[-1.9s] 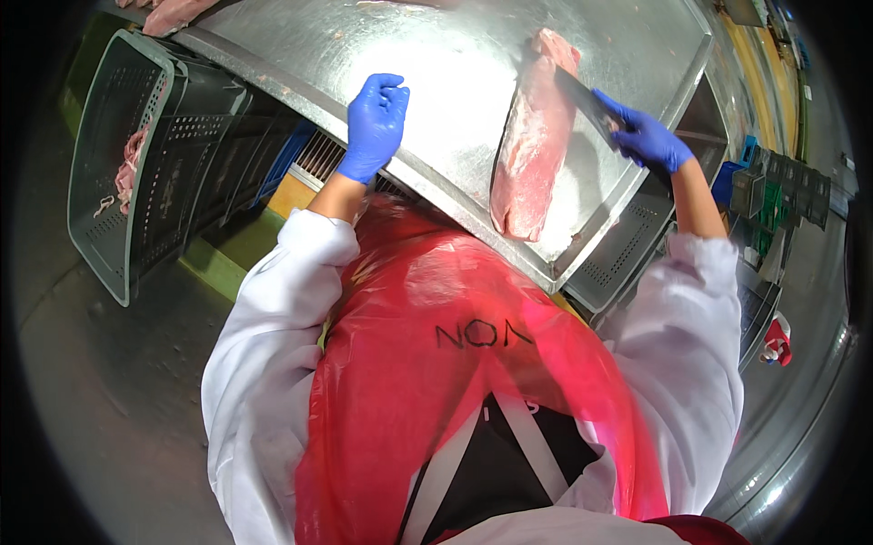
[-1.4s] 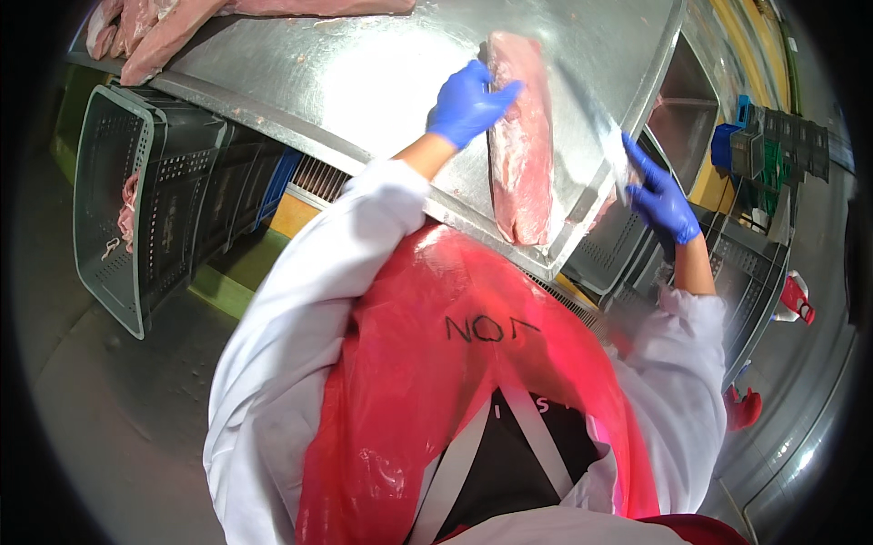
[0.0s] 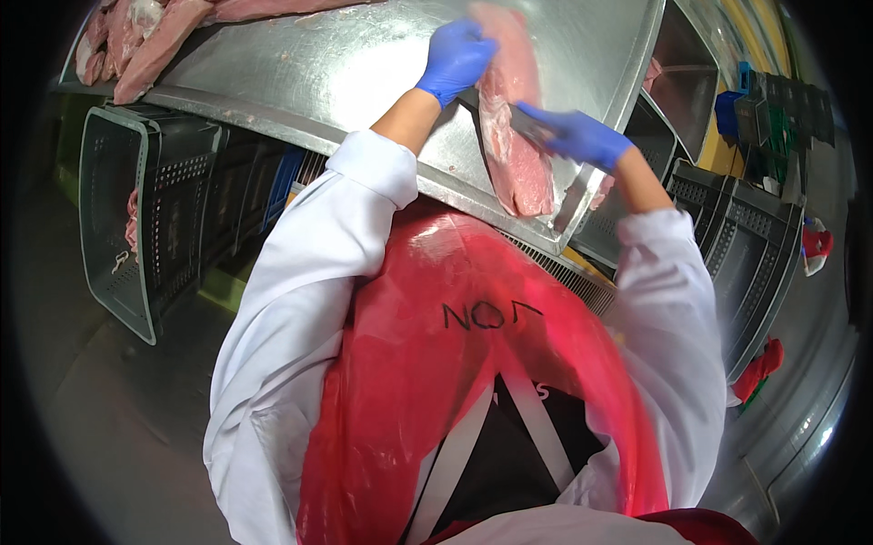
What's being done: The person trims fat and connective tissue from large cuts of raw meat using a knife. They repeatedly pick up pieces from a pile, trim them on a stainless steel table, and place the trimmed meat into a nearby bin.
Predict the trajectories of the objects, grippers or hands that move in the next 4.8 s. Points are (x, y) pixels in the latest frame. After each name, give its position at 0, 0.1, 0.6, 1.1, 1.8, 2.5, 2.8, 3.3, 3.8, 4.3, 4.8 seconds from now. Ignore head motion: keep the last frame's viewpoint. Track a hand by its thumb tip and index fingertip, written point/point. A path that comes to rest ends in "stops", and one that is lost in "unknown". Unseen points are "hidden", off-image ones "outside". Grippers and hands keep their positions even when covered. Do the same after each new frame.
large knife with black handle: (524, 125) (499, 109) (548, 197) (503, 2) (546, 134) (480, 22) (470, 38) (498, 126) (479, 80) (536, 181) (468, 75)
long pink pork loin: (513, 112) (515, 113) (498, 100) (498, 100) (498, 100) (499, 110) (501, 93) (494, 78) (494, 78) (499, 89) (510, 89)
long strip of meat trimming: (491, 84) (492, 85) (445, 108) (107, 224) hidden hidden hidden hidden hidden hidden hidden
thin pink meat trimming: hidden hidden hidden hidden hidden (473, 26) (466, 29) (452, 39) (452, 40) (444, 44) (439, 45)
left hand: (490, 42)/(482, 41) (500, 42)/(491, 39) (416, 71)/(411, 57) (80, 252)/(79, 246) (465, 34)/(446, 21) (475, 32)/(474, 41) (466, 31)/(463, 39) (442, 21)/(436, 24) (438, 22)/(434, 25) (450, 40)/(435, 31) (457, 81)/(452, 82)
right hand: (555, 146)/(525, 110) (535, 138)/(504, 100) (576, 218)/(544, 174) (500, 20)/outside (542, 179)/(563, 125) (493, 44)/(488, 4) (485, 66)/(483, 26) (497, 156)/(504, 112) (491, 108)/(489, 64) (530, 222)/(544, 176) (494, 128)/(484, 80)

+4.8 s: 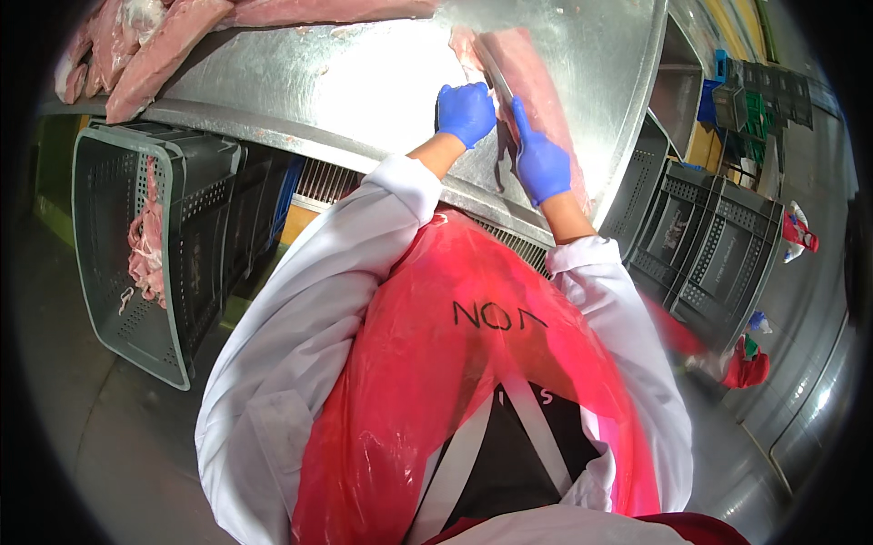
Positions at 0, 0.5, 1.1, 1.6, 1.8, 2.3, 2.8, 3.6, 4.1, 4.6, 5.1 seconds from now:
large knife with black handle: (503, 98) (559, 189) (535, 197) (528, 180) (546, 225) (531, 176) (586, 244) (608, 274) (609, 253) (612, 219) (618, 211)
long pink pork loin: (539, 112) (536, 123) (541, 134) (541, 134) (541, 134) (541, 134) (541, 134) (541, 146) (538, 129) (509, 117) (571, 131)
thin pink meat trimming: (471, 65) (478, 83) (452, 83) (454, 88) (374, 64) (427, 113) (447, 91) hidden hidden hidden hidden
left hand: (489, 102)/(482, 102) (475, 91)/(473, 76) (447, 82)/(451, 76) (453, 121)/(460, 117) (404, 93)/(405, 90) (445, 145)/(442, 145) (446, 76)/(445, 74) (538, 138)/(539, 118) (511, 128)/(538, 93) (493, 151)/(477, 128) (599, 147)/(598, 122)
right hand: (527, 149)/(519, 104) (559, 219)/(564, 183) (552, 238)/(547, 192) (547, 224)/(541, 181) (562, 267)/(558, 228) (547, 213)/(547, 177) (582, 274)/(601, 248) (593, 290)/(616, 278) (593, 272)/(616, 257) (599, 240)/(622, 220) (603, 232)/(627, 214)

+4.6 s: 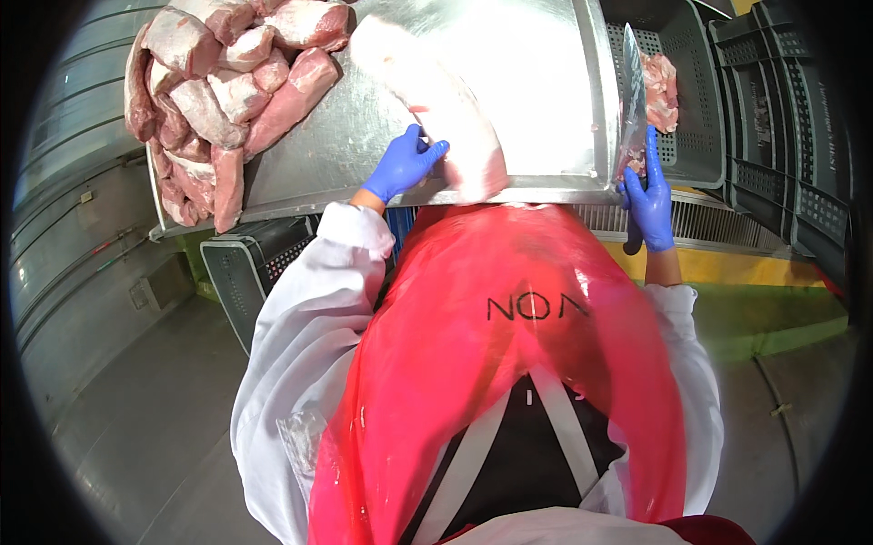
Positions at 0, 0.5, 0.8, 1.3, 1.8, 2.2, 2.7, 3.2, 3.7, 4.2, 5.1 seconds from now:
large knife with black handle: (633, 136) (639, 122) (628, 125) (559, 69) (566, 102) (555, 109) (515, 79) (524, 77) (485, 87) (471, 135) (423, 158)
long pink pork loin: (439, 104) (491, 74) (509, 84) (495, 81) (486, 81) (480, 84) (474, 84) (467, 92) (460, 89) (453, 92) (439, 105)
wide strip of pale fat: hidden hidden hidden hidden (517, 45) (506, 40) (489, 46) (459, 74) (456, 76) (421, 99) (400, 128)
left hand: (442, 141)/(429, 128) (547, 63)/(528, 39) (549, 44)/(535, 36) (523, 33)/(516, 29) (515, 20)/(509, 18) (511, 6)/(506, 11) outside (450, 80)/(448, 51) (464, 28)/(472, 21) (419, 0)/outside (500, 60)/(488, 51)
right hand: (628, 172)/(650, 131) (631, 159)/(655, 119) (620, 156)/(643, 117) (570, 94)/(564, 54) (559, 103)/(550, 78) (553, 120)/(544, 74) (520, 104)/(515, 62) (522, 85)/(520, 42) (500, 107)/(486, 71) (480, 143)/(463, 102) (424, 169)/(423, 150)

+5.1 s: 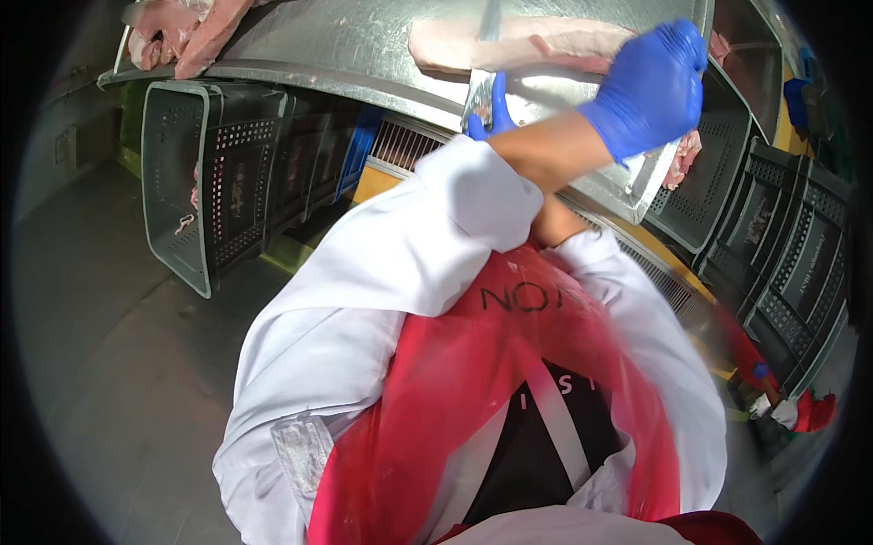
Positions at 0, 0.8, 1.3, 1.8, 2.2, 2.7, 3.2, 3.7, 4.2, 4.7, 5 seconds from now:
large knife with black handle: (480, 84) (451, 43) (405, 56) (579, 24) (497, 98) (532, 169) (489, 68) (469, 165) (449, 165) (465, 55) (438, 151)
long pink pork loin: (529, 49) (547, 52) (541, 43) (535, 25) (524, 28) (527, 30) (529, 27) (515, 34) stops
wide strip of pale fat: (546, 41) (562, 2) (743, 129) hidden hidden hidden hidden hidden hidden hidden hidden
small scrap of sinew: hidden hidden hidden hidden hidden hidden hidden hidden (418, 62) (431, 50) (415, 56)
left hand: (695, 74)/(695, 62) (791, 100)/(792, 82) (794, 299)/(810, 278) (452, 60)/(447, 38) (426, 43)/(429, 38) (477, 49)/(466, 39) (467, 47)/(460, 49) (439, 44)/(438, 45) (397, 48)/(397, 48) (430, 57)/(424, 47) (414, 54)/(415, 57)
right hand: (476, 95)/(483, 78) (436, 62)/(451, 33) (427, 88)/(436, 42) (568, 45)/(585, 11) (495, 125)/(519, 86) (517, 191)/(550, 152) (490, 98)/(508, 55) (475, 194)/(497, 153) (459, 194)/(472, 150) (460, 70)/(488, 29) (445, 173)/(458, 127)

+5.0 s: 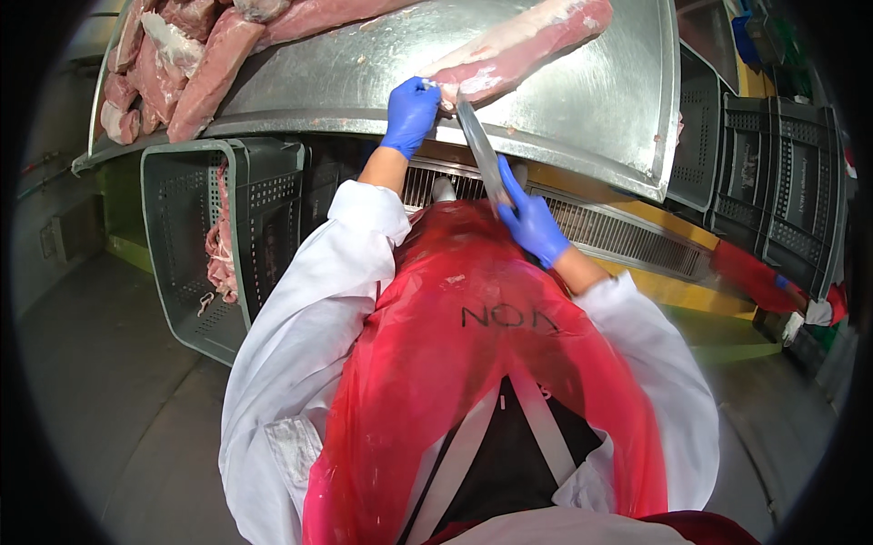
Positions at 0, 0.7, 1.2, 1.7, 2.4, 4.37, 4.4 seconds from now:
large knife with black handle: (491, 177) (429, 76) (598, 3) (598, 15) (668, 75) (619, 126) (621, 124)
long pink pork loin: (516, 52) (524, 45) (508, 55) (511, 51) (511, 49) (480, 64) (484, 63)
small scrap of sinew: (439, 90) (414, 81) (175, 250) hidden hidden hidden hidden
left hand: (438, 87)/(438, 90) (421, 85)/(418, 85) (176, 252)/(177, 252) (523, 60)/(517, 44) (579, 26)/(558, 15) (439, 1)/outside (449, 6)/outside
right hand: (500, 196)/(505, 151) (437, 115)/(441, 76) (601, 28)/outside (610, 36)/(602, 8) (667, 96)/(676, 64) (637, 146)/(612, 104) (637, 138)/(617, 97)

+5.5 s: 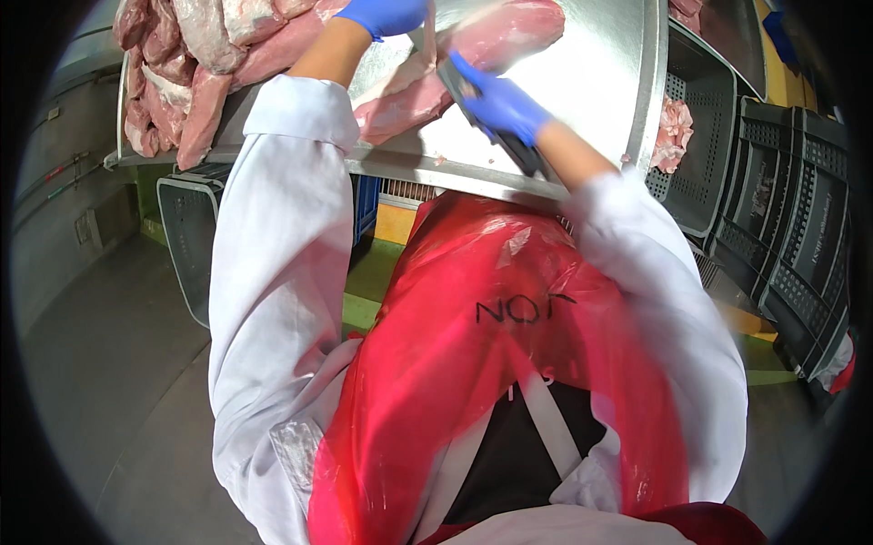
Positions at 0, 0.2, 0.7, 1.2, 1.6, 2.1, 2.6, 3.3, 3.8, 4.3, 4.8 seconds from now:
large knife with black handle: (461, 87) (445, 89) (423, 113) (400, 124) (370, 138) (547, 27) (557, 13) (635, 114) (547, 55) (543, 171) (548, 48)
long pink pork loin: (453, 71) (444, 73) (425, 74) (379, 102) (395, 99) (466, 53) (446, 81) (467, 70) stops
narrow strip of pink fat: (430, 33) (414, 37) (374, 65) (315, 105) (331, 88) hidden hidden hidden hidden hidden hidden
left hand: (411, 5)/outside (394, 7)/outside outside (295, 7)/outside outside (488, 49)/(451, 18) (505, 77)/(484, 45) (541, 38)/(518, 31) (523, 38)/(508, 37) (499, 24)/(491, 30) (513, 24)/(509, 30)
right hand: (465, 98)/(450, 61) (461, 115)/(449, 76) (435, 130)/(421, 87) (412, 141)/(403, 97) (390, 161)/(372, 116) (552, 45)/(562, 11) (560, 30)/outside (626, 142)/(652, 106) (547, 60)/(555, 27) (554, 184)/(560, 133) (539, 62)/(563, 30)

